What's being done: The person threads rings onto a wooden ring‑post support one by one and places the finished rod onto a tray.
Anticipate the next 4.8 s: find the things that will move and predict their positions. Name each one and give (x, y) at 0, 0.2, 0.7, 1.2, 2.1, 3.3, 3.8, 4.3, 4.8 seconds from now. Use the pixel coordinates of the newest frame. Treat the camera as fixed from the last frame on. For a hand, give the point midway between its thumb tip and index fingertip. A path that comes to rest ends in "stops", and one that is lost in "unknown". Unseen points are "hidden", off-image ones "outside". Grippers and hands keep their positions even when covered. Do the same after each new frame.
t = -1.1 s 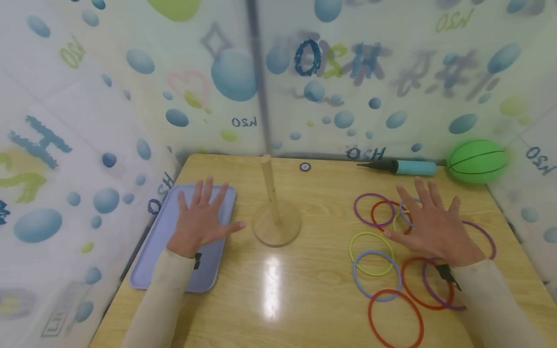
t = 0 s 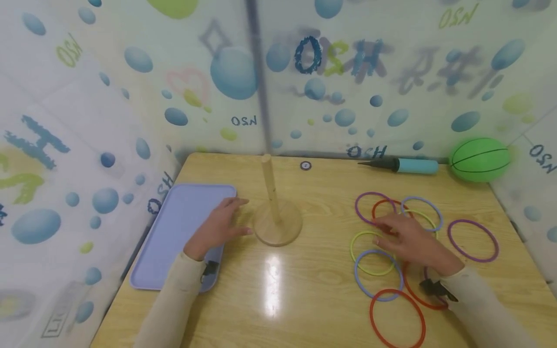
blue plastic ring: (379, 275) (379, 275) (379, 276) (376, 270) (351, 234) (280, 167) (277, 180) (283, 201) (291, 215)
left hand: (244, 215) (248, 217) (257, 222) (258, 221) stops
right hand: (369, 234) (365, 241) (365, 253) (366, 247) (359, 217) (302, 164) (294, 175) (297, 195) (302, 207)

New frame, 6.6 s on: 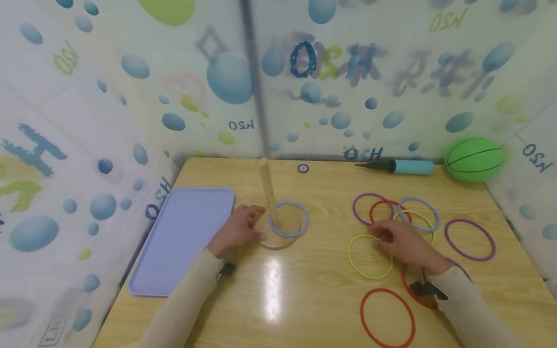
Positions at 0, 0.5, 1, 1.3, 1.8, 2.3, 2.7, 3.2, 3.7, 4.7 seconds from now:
yellow plastic ring: (371, 257) (367, 258) (346, 232) (337, 217) (312, 190) (273, 171) (280, 188) (285, 215) (289, 218) (289, 219)
right hand: (367, 237) (365, 237) (358, 221) (351, 210) (331, 189) (294, 171) (295, 184) (296, 204) (299, 210) (336, 195)

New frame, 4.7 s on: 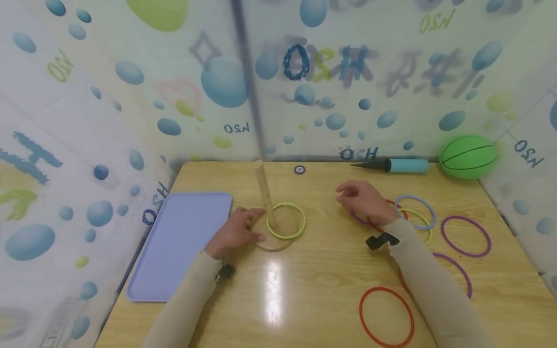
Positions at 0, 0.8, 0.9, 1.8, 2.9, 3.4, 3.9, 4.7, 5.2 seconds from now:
purple plastic ring: (370, 210) (371, 210) (371, 210) (357, 204) (317, 184) (271, 179) (267, 188) (281, 213) (285, 219)
right hand: (332, 195) (362, 191) (363, 192) (360, 191) (332, 177) (292, 173) (283, 182) (291, 204) (294, 208)

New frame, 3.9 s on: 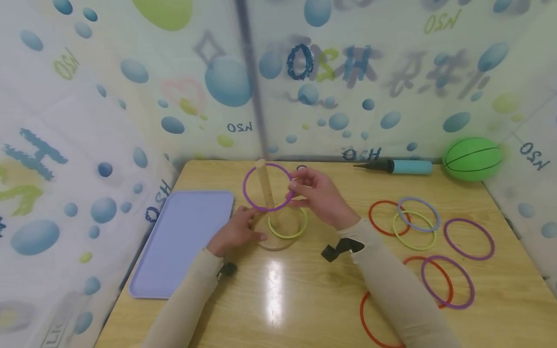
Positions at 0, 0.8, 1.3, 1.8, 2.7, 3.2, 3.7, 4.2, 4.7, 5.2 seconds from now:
purple plastic ring: (269, 188) (282, 213) (287, 219) stops
red plastic ring: (388, 318) (388, 318) (388, 318) (388, 318) (388, 318) (388, 318) (388, 318) (388, 314) (378, 292) (359, 257)
right hand: (285, 182) (293, 204) (296, 208) (299, 211) (339, 215) (366, 246) (376, 275) (376, 285) (376, 268) (370, 245)

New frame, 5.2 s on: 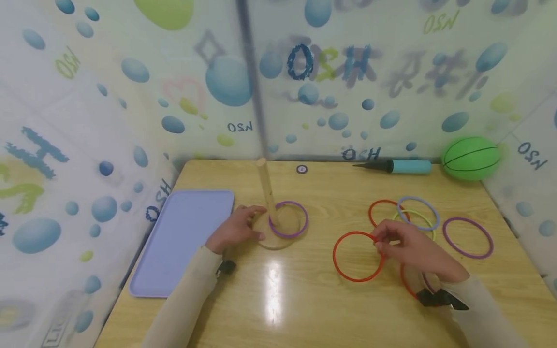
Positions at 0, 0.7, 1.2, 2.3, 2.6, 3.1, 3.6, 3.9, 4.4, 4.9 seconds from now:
red plastic ring: (359, 256) (334, 216) (304, 194) (278, 183) (284, 197) (287, 213) (289, 217) stops
right hand: (370, 244) (350, 206) (322, 185) (292, 176) (295, 186) (294, 201) (295, 205) (297, 206) (311, 203) (349, 194)

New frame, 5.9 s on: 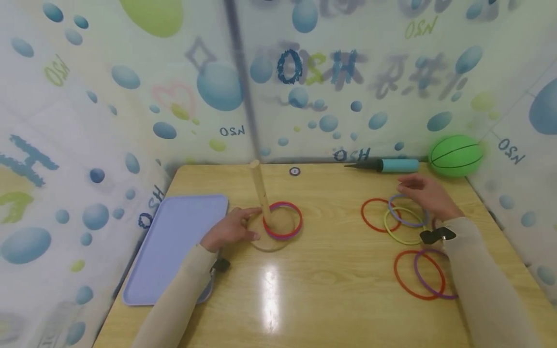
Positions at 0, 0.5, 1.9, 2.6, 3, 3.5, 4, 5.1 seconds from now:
blue plastic ring: (408, 211) (408, 213) (373, 196) (339, 162) (310, 152) (267, 164) (270, 183) (281, 217)
right hand: (394, 185) (399, 194) (381, 187) (353, 155) (329, 148) (285, 160) (283, 178) (292, 208)

